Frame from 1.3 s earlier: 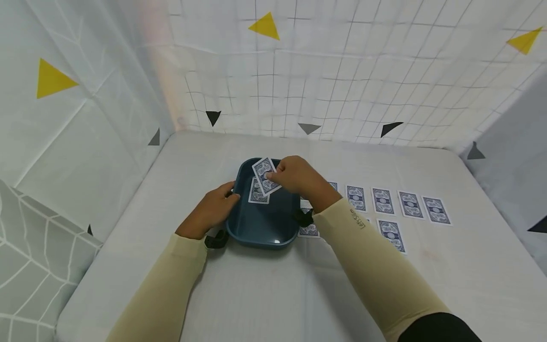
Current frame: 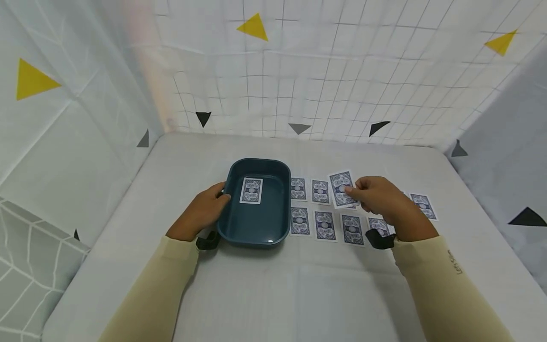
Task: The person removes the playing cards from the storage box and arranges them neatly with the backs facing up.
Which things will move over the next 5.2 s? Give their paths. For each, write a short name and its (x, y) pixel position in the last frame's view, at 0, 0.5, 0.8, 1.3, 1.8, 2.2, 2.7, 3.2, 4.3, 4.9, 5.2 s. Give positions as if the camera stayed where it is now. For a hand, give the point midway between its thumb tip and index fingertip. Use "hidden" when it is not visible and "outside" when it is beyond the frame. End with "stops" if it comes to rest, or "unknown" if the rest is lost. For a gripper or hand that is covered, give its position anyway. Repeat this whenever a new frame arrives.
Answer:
blue-backed playing card: (343, 189) (391, 209) (403, 218) (411, 231) stops
right hand: (355, 195) (400, 215) (413, 226) (421, 239) (424, 243) (426, 229) (392, 199) (345, 180) (268, 168) (259, 185) (257, 192)

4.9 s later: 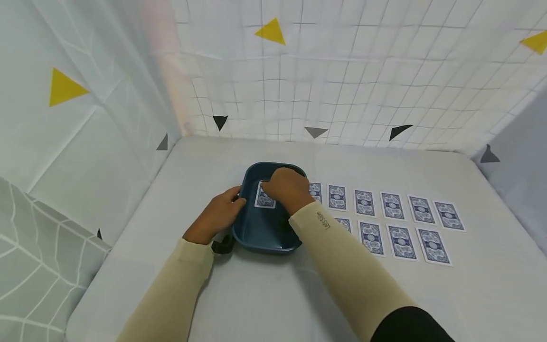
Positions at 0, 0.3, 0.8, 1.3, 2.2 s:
right hand: (274, 189) (271, 196) (275, 200) (281, 192) (279, 193)

